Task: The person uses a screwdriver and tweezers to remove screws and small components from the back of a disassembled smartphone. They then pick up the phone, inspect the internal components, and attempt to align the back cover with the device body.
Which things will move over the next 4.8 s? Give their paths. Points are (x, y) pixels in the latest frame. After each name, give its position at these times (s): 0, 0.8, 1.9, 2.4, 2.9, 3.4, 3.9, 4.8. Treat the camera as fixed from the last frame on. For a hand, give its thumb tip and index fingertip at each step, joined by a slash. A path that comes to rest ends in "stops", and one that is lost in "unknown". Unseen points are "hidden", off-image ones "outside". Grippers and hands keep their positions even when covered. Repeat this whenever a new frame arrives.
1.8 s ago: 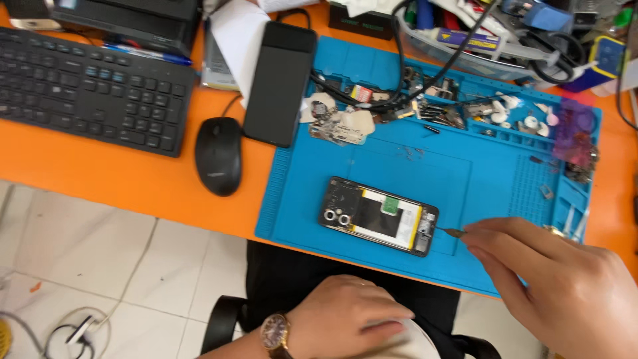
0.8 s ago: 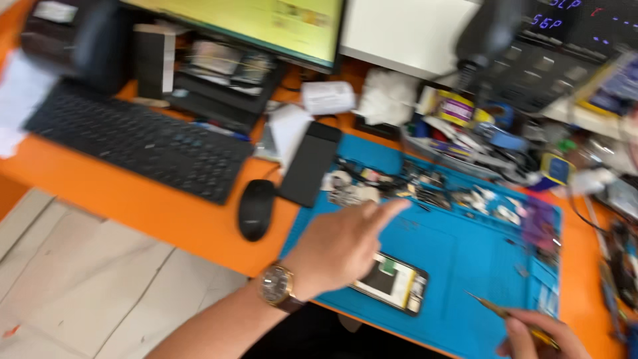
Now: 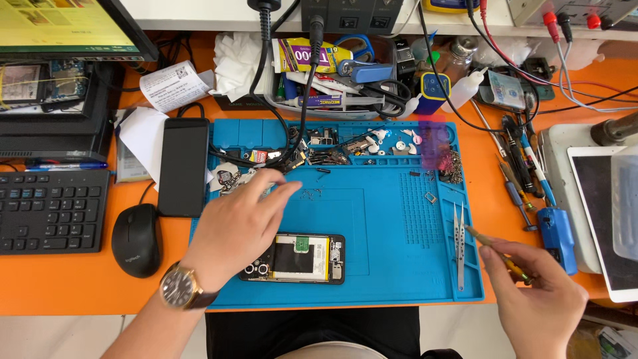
opened black smartphone: (294, 258) (294, 258) (294, 258) (291, 259) (292, 235) (242, 271) (163, 267) (198, 253)
small screwdriver with gold end: (503, 259) hidden (494, 238) stops
left hand: (278, 209)/(294, 189) (215, 292)/(213, 265) (208, 280)/(221, 267) (207, 284)/(222, 269) (199, 279)/(210, 260) (282, 289)/(258, 234) (202, 271)/(181, 234) (240, 291)/(205, 220)

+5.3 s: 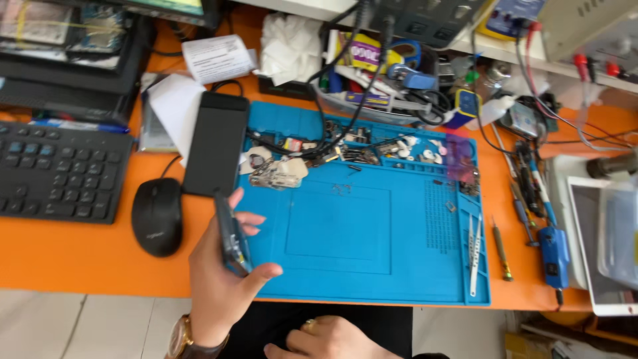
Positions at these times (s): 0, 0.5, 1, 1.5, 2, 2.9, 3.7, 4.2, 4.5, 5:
opened black smartphone: (232, 234) (251, 230) (261, 199) (307, 256) (314, 270) (327, 268) (364, 354) (346, 329) (340, 334) (307, 316)
translucent squeeze bottle: (492, 111) (492, 111) (485, 97) (457, 233) hidden hidden hidden hidden hidden hidden
left hand: (274, 269)/(241, 196) (286, 254)/(253, 214) (289, 232)/(270, 222) (308, 221)/(287, 200) (313, 224)/(319, 242) (333, 248)/(347, 255) outside (338, 324)/(341, 358) (333, 316)/outside (228, 275)/outside

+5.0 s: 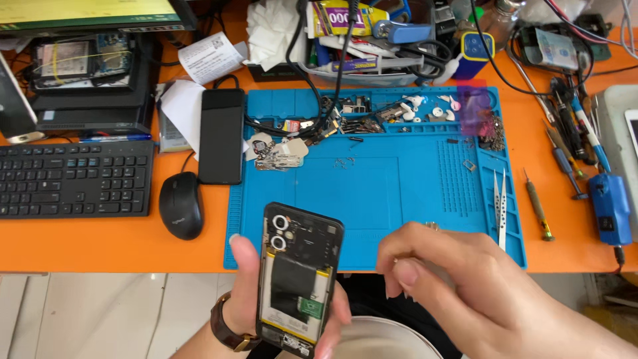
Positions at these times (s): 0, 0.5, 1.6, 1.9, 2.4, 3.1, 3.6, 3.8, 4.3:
opened black smartphone: (298, 279) (304, 283) (271, 283) (230, 274) (288, 260) (326, 272) (287, 250) (250, 236) (322, 237)
translucent squeeze bottle: hidden hidden hidden (524, 86) (513, 51) stops
black SIM tray: hidden hidden hidden hidden hidden (366, 219) (367, 204) (375, 169) (370, 162)
left hand: (236, 247)/(350, 325) (247, 246)/(350, 333) (214, 257)/(314, 287) (160, 248)/(290, 282) (239, 229)/(340, 279) (294, 252)/(365, 280) (250, 228)/(331, 261) (208, 223)/(298, 233) (341, 277)/(311, 203)
right hand: (396, 267)/(381, 288) (360, 274)/(348, 279) (395, 243)/(388, 246) (546, 51)/(533, 54) (536, 57)/(548, 30) (371, 221)/(363, 221) (373, 208)/(372, 211) (382, 177)/(381, 175) (383, 214)/(362, 210)

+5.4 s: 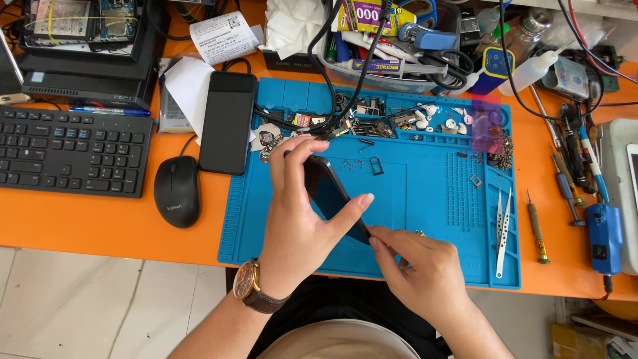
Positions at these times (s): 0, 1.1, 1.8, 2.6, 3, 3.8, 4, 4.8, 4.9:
opened black smartphone: (334, 199) (439, 157) (370, 126) (314, 220) (342, 212) (366, 195) (369, 196) (357, 192) (364, 189)
left hand: (366, 200)/(327, 152) (414, 215)/(438, 150) (337, 139)/(409, 134) (339, 237)/(321, 186) (391, 234)/(319, 146) (401, 201)/(371, 159) (401, 202)/(372, 160) (398, 213)/(372, 178) (405, 215)/(376, 174)
right hand: (373, 250)/(370, 236) (514, 161)/(488, 151) (464, 114)/(466, 92) (365, 260)/(374, 250) (363, 269)/(363, 263) (387, 264)/(386, 257) (390, 262)/(391, 255) (382, 240)/(381, 250) (388, 236)/(385, 247)

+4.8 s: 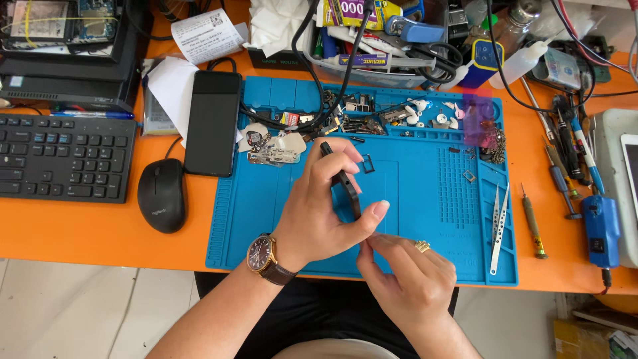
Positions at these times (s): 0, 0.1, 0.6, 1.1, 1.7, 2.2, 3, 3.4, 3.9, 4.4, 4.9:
opened black smartphone: (345, 189) (352, 186) (393, 198) (390, 212) (372, 225) (377, 234) (381, 232) (386, 244) (365, 232) (337, 225) (356, 228)
left hand: (386, 210)/(357, 175) (393, 212)/(362, 170) (402, 232)/(411, 196) (416, 239)/(406, 199) (385, 247)/(383, 203) (399, 229)/(404, 231) (378, 259)/(374, 204) (350, 264)/(378, 239) (350, 254)/(347, 191) (339, 249)/(322, 171) (348, 250)/(340, 177)
right hand: (373, 238)/(372, 249) (379, 234)/(376, 246) (423, 233)/(428, 228) (430, 237)/(425, 228) (419, 254)/(417, 246) (429, 272)/(427, 272) (450, 260)/(441, 249) (450, 279)/(449, 267) (412, 252)/(409, 249) (364, 235)/(366, 245) (352, 226)/(353, 236)

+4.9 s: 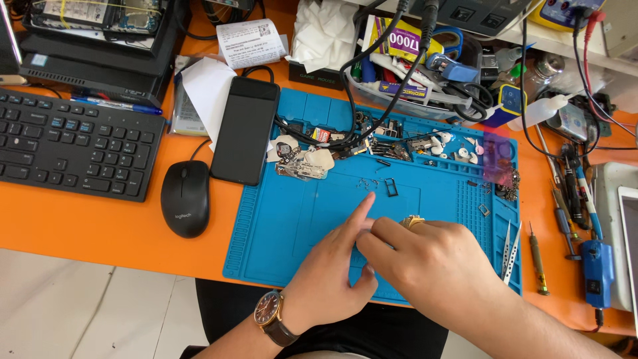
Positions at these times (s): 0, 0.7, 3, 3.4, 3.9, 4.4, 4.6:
opened black smartphone: (384, 249) (410, 255) (363, 248) (375, 243) (353, 229) (355, 230) (357, 238)
left hand: (374, 271)/(373, 197) (398, 280)/(418, 257) (392, 304)/(396, 240) (397, 286)/(363, 203) (377, 266)/(337, 187) (376, 272)/(335, 194) (380, 282)/(339, 199)
right hand: (380, 248)/(382, 258) (474, 288)/(447, 260) unknown

